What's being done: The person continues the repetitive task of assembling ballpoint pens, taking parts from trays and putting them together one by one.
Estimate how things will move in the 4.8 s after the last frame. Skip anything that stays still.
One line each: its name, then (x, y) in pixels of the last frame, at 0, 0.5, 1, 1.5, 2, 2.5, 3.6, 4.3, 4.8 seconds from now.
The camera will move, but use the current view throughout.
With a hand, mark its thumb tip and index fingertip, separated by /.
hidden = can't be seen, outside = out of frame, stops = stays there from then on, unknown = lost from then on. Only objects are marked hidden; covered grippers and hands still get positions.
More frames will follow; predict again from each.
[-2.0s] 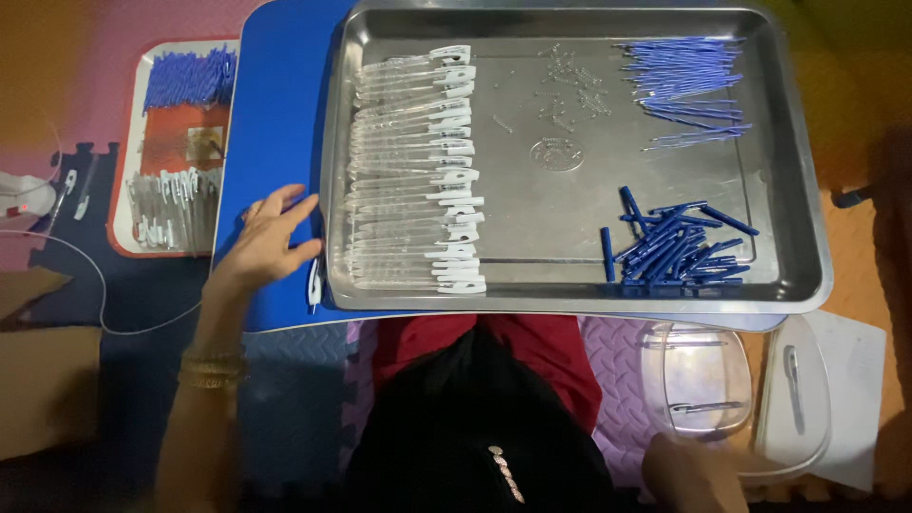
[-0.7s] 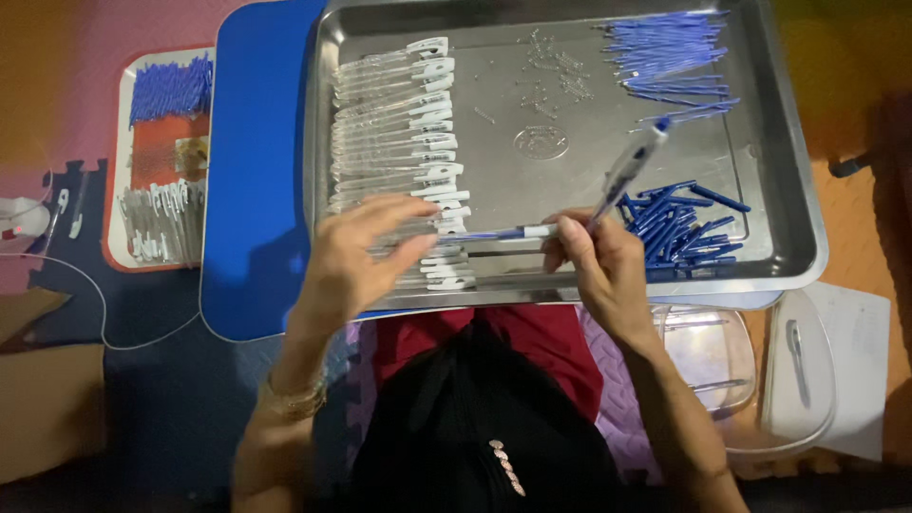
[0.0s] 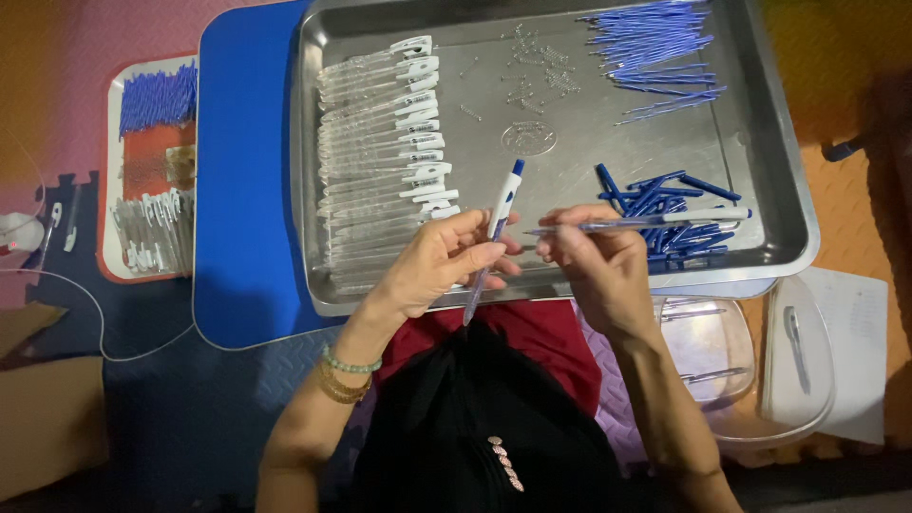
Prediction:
clear pen with white clip: (493, 242) (499, 242) (499, 244) (499, 245) (502, 293) (506, 316) (527, 215) (536, 181) (532, 158)
clear pen with white clip and blue button: (641, 222) (618, 238) (624, 237) (568, 327) (615, 212) (726, 136) (620, 147) (619, 130) (622, 102)
dark blue pen plunger: (517, 168) (515, 175) (521, 179) (517, 173) (555, 188) (598, 204) hidden hidden hidden
left hand: (503, 250)/(516, 220) (510, 253)/(522, 228) (514, 257)/(519, 223) (516, 251)/(517, 223) (522, 293)/(535, 240) (524, 318)/(547, 247) (528, 222)/(563, 199) (551, 192)/(552, 186) (550, 164)/(547, 164)
right hand: (573, 225)/(567, 222) (535, 232)/(547, 224) (521, 230)/(535, 223) (504, 260)/(506, 250) (553, 228)/(538, 214) (639, 174)/(618, 176) (580, 194)/(550, 191) (581, 176)/(562, 182) (581, 147)/(557, 167)

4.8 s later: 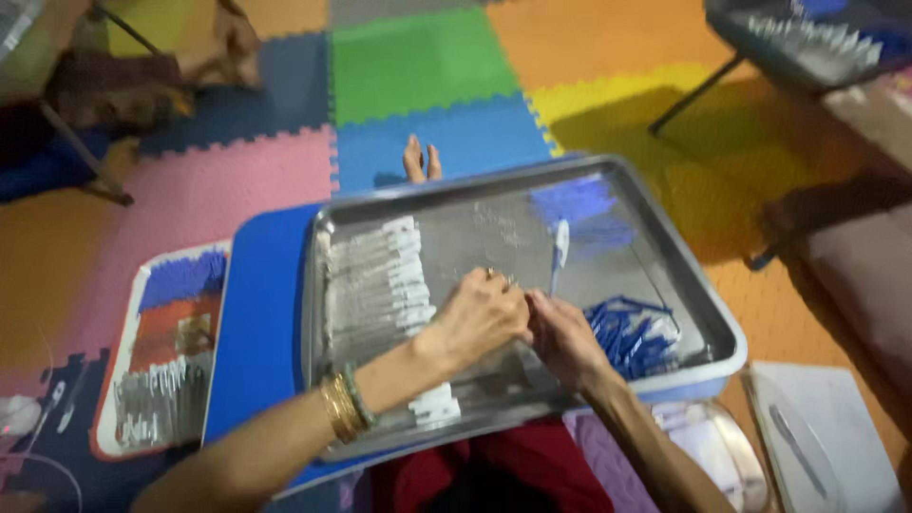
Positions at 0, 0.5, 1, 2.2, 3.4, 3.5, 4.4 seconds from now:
clear pen with white clip: (493, 307) (485, 290) (478, 272) (459, 302) (443, 307) (437, 319) (433, 316)
clear pen with white clip and blue button: (557, 259) (559, 255) (584, 239) (648, 269) (613, 239) (608, 227) (525, 331)
thin blue ink refill: hidden hidden hidden (582, 316) (588, 268) (590, 259) (614, 251)
left hand: (511, 310)/(509, 311) (524, 280)/(506, 281) (484, 267)/(495, 269) (485, 308)/(485, 311) (468, 314)/(467, 315) (458, 310)/(456, 314) (447, 311)/(448, 303)
right hand: (534, 294)/(520, 311) (535, 279)/(514, 287) (545, 275)/(532, 274) (595, 298)/(580, 294) (582, 274)/(579, 266) (587, 261)/(587, 255) (529, 326)/(529, 322)

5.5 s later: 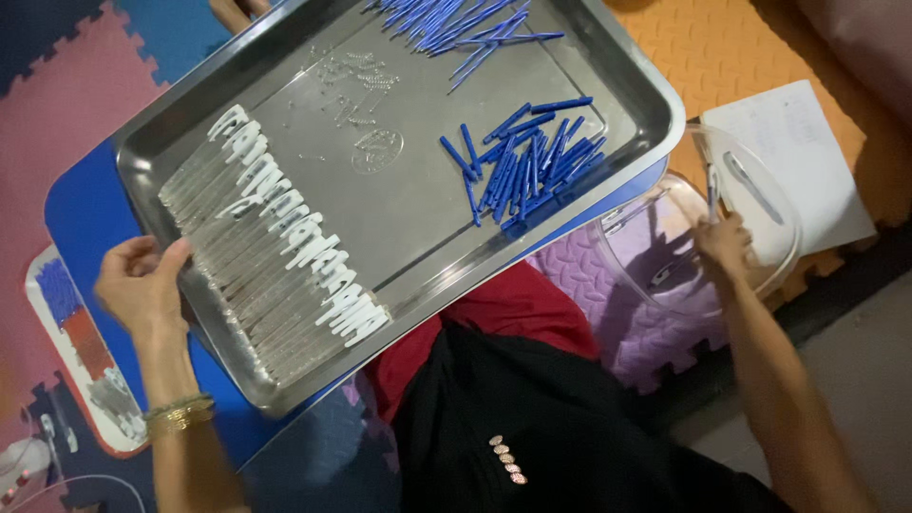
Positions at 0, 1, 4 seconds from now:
clear pen with white clip and blue button: (712, 202) (780, 133) hidden
clear plastic container: (695, 228) (662, 225) (24, 342)
left hand: (183, 242)/(149, 239) (589, 287)/(561, 286) (75, 357)/(75, 392)
right hand: (703, 212)/(729, 214) (764, 158)/(769, 161) (275, 71)/(288, 81)

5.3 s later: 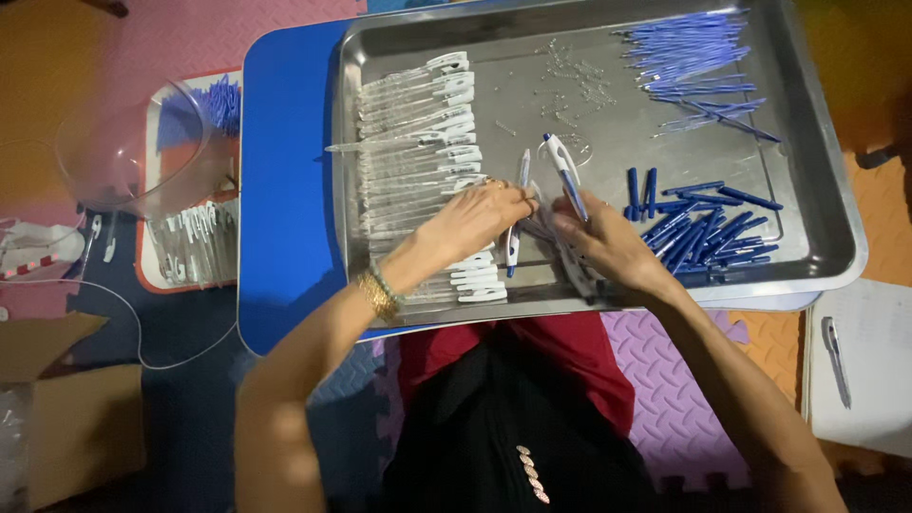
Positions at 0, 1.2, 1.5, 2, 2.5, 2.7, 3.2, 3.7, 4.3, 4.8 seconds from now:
clear pen with white clip and blue button: (567, 181) (600, 193) (581, 197) (601, 208) (531, 257) (532, 258) (523, 340) (610, 301) (558, 213) (603, 170)
clear pen with white clip: (517, 214) (547, 241) (545, 242) (531, 241) (527, 262) (525, 273) (521, 294) (465, 213) (508, 257) (477, 248)
dark blue pen plunger: (510, 271) hidden hidden hidden hidden hidden hidden (502, 172) (520, 193) (452, 172)
clear pen with white clip and blue button: (567, 254) (591, 246) (563, 249) (517, 255) stops
clear pen with white clip and blue button: (573, 271) (544, 252) (541, 251) (515, 259) stops
left hand: (510, 211)/(521, 216) (519, 246)/(528, 227) (522, 251)/(530, 227) (326, 355)/(345, 342) (486, 272)/(483, 236) (472, 266)/(468, 228) (509, 308)/(526, 303) (432, 259)/(453, 257) (497, 301)/(496, 306) (480, 272)/(491, 236)
right hand: (556, 224)/(552, 211) (587, 226)/(585, 224) (572, 227)/(577, 225) (587, 231)/(579, 216) (564, 254)/(553, 242) (574, 259)/(553, 243) (564, 287)/(509, 281) (599, 246)/(580, 223) (511, 250)/(494, 240) (603, 179)/(554, 210)

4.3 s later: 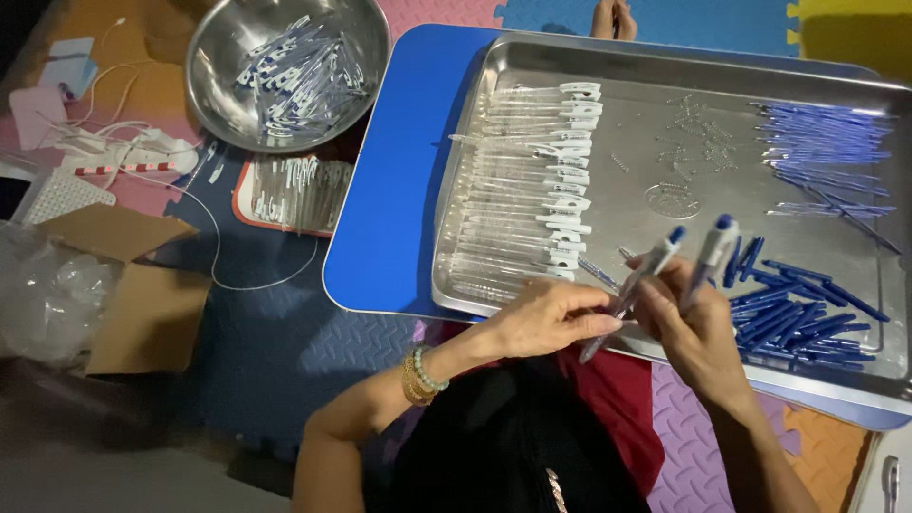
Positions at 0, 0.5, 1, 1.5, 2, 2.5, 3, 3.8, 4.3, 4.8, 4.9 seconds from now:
clear pen with white clip and blue button: (708, 266) (768, 241) (751, 286) (730, 286) (732, 290) (730, 290) (713, 209) (833, 252) (748, 227) (751, 218) (774, 222)
clear pen with white clip: (631, 292) (600, 274) (593, 283) (591, 285) (589, 291) (592, 298) (594, 330) (573, 341) (626, 266) (628, 215) (627, 197)
dark blue pen plunger: (677, 235) (610, 195) (615, 209) (619, 216) (618, 221) (633, 227) (650, 268) hidden hidden hidden hidden
thin blue ink refill: hidden hidden hidden hidden hidden hidden hidden hidden hidden (746, 250) (764, 244)
left hand: (616, 328)/(607, 333) (605, 296)/(622, 267) (599, 294)/(616, 263) (596, 296)/(610, 263) (599, 300)/(606, 266) (603, 307)/(617, 270) (602, 341)/(635, 282) (595, 348)/(624, 280) (628, 279)/(657, 260) (621, 205)/(623, 228) (621, 185)/(618, 207)
right hand: (644, 286)/(626, 271) (765, 250)/(696, 264) (656, 275)/(673, 272) (635, 269)/(651, 268) (626, 270)/(642, 273) (706, 274)/(676, 282) (656, 244)/(645, 262) (805, 284)/(797, 296) (697, 243)/(648, 239) (685, 243)/(660, 238) (700, 245)/(680, 237)

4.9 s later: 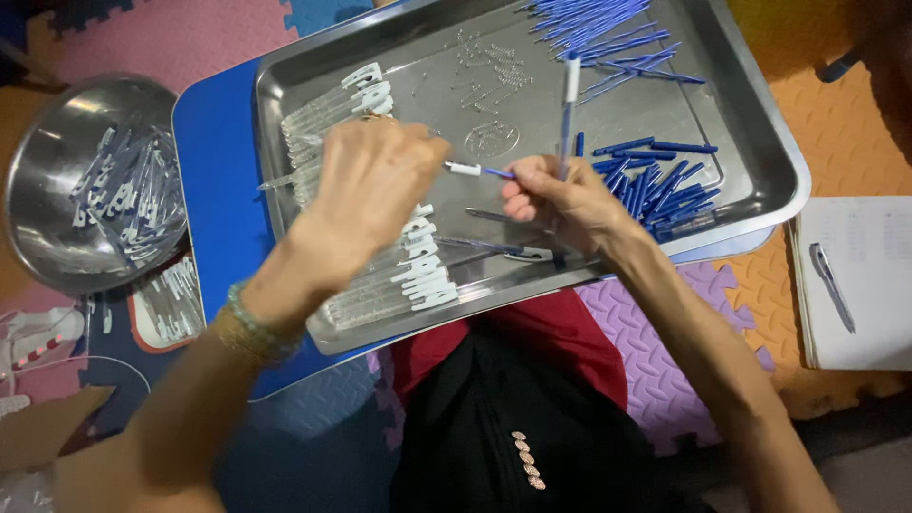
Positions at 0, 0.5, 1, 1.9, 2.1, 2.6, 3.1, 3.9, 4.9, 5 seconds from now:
clear pen with white clip and blue button: (567, 117) (666, 74) (717, 58) (702, 37) (674, 76) (600, 176) (522, 198) (595, 165) (547, 153) (544, 147)
clear pen with white clip: (430, 162) (418, 148) (422, 151) (336, 163) (331, 168) (313, 187) (313, 187) (313, 187) hidden hidden
thin blue ink refill: (500, 174) (580, 135) (618, 115) (603, 115) (593, 105) stops
clear pen with white clip and blue button: (513, 219) (513, 219) (513, 219) (513, 219) (513, 219) (513, 219) (526, 220) (451, 217) (492, 239) (490, 238)
left hand: (409, 159)/(419, 181) (411, 150)/(428, 153) (436, 137)/(434, 152) (337, 174)/(348, 163) (289, 181)/(303, 153) (314, 277)/(308, 259) (490, 230)/(498, 218) (456, 235)/(470, 224) (346, 176)/(330, 156) (350, 176)/(331, 153)
right hand: (519, 171)/(504, 171) (614, 126)/(602, 128) (659, 108)/(646, 111) (677, 114)/(688, 76) (751, 84)/(748, 84) (602, 199)/(612, 197) (538, 234)/(544, 196) (583, 167)/(535, 195) (524, 191)/(502, 197) (519, 193)/(496, 199)

